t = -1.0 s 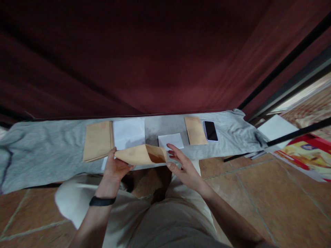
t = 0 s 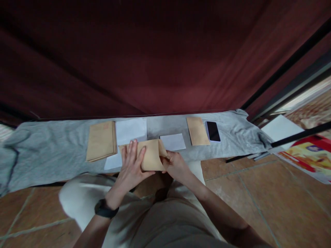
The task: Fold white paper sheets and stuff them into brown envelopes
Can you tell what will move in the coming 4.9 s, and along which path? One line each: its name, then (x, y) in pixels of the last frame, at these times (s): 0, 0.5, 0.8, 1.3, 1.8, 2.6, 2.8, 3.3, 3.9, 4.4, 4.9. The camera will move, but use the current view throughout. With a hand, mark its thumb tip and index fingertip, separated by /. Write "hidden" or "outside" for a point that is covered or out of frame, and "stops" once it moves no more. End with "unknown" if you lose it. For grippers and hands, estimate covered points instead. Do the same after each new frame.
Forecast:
brown envelope: (143, 155) (140, 156) (137, 147) (138, 142) (138, 142) stops
left hand: (153, 170)/(145, 148) (146, 165)/(139, 145) (145, 156)/(141, 134) (143, 152)/(144, 133) (142, 152)/(144, 133) (175, 156)/(170, 147) (176, 156)/(169, 146) (172, 157)/(167, 148) (168, 149)/(165, 144) (170, 147)/(169, 147) (167, 148)/(167, 149)
right hand: (161, 160)/(155, 161) (162, 153)/(158, 156) (173, 149)/(169, 146) (171, 149)/(171, 142) (169, 148)/(170, 140) (171, 147)/(170, 140) (175, 147)/(175, 139) (168, 145)/(166, 138) (180, 145)/(182, 137) (182, 147)/(182, 139) (182, 148)/(181, 148)

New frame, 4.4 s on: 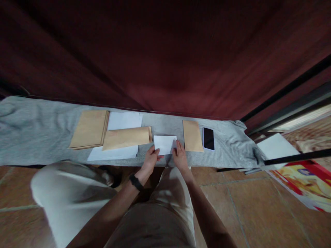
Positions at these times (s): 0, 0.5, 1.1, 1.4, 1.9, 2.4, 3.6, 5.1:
brown envelope: (127, 138) (127, 138) (127, 138) (127, 138) (128, 137) (131, 139) (135, 139) (144, 141)
left hand: (162, 148)/(161, 148) (158, 149)/(159, 149) (151, 149)/(149, 139) (144, 149)/(141, 129) (142, 147)/(146, 126) (144, 149)/(148, 127) (147, 151)/(151, 129) (154, 152)/(161, 132)
right hand: (175, 149)/(176, 141) (174, 152)/(173, 151) (177, 150)/(176, 149) (177, 150)/(176, 149) (178, 150)/(177, 150) (176, 144)/(174, 146) (170, 144)/(169, 144) (164, 144)/(162, 144)

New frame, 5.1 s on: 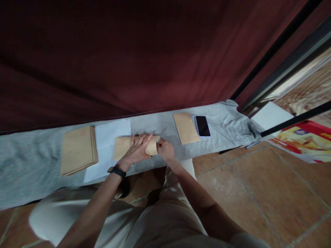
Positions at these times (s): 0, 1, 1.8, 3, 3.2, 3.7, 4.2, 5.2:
brown envelope: (137, 147) (140, 141) (149, 136) (147, 137) (147, 139) (146, 139) (147, 140) (146, 137)
left hand: (151, 156)/(152, 134) (148, 151)/(155, 134) (158, 159)/(162, 149) (150, 161)/(158, 154) (148, 164)/(156, 158) (149, 164)/(154, 160) (153, 137)/(153, 130) (153, 156)/(155, 150)

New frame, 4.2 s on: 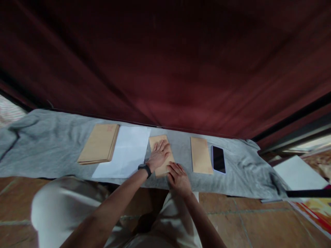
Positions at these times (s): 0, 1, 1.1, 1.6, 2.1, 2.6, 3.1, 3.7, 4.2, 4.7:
left hand: (168, 153)/(170, 146) (163, 174)/(166, 168) (162, 174)/(166, 168) (163, 181)/(166, 171) (163, 184)/(165, 171) (168, 185)/(169, 172) (166, 186)/(168, 173) (163, 184)/(165, 171) (172, 159)/(172, 150) (169, 147)/(167, 138)
right hand: (169, 175)/(166, 168) (173, 172)/(169, 171) (172, 172)/(169, 170) (168, 179)/(165, 169) (167, 181)/(167, 170) (173, 178)/(173, 168) (171, 179)/(171, 168) (169, 179)/(168, 169) stops

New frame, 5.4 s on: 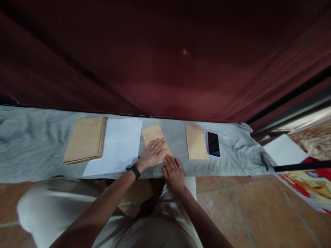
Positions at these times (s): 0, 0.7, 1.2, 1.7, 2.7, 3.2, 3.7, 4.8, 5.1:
brown envelope: (156, 143) (156, 143) (156, 143) (156, 144) (161, 148) (159, 148) (159, 146) (157, 130) (162, 135)
left hand: (163, 151)/(165, 142) (164, 170)/(165, 157) (160, 174)/(159, 161) (156, 158)/(154, 151) (158, 139)/(156, 131) (168, 150)/(168, 141) (174, 167)/(176, 156) (157, 141)/(158, 134) (163, 150)/(161, 145)
right hand: (165, 168)/(163, 159) (164, 169)/(163, 159) (169, 166)/(169, 155) (161, 167)/(161, 157) (170, 162)/(168, 166) unknown

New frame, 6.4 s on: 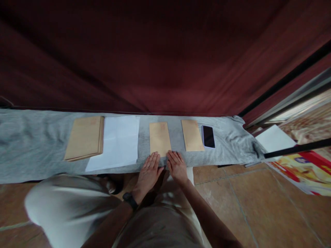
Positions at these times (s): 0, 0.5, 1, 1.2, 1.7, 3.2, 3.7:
left hand: (162, 168)/(160, 156) (159, 167)/(159, 156) (165, 136)/(166, 128) (164, 134)/(166, 128) (166, 142)/(169, 135) (157, 170)/(158, 155) (161, 170)/(161, 157)

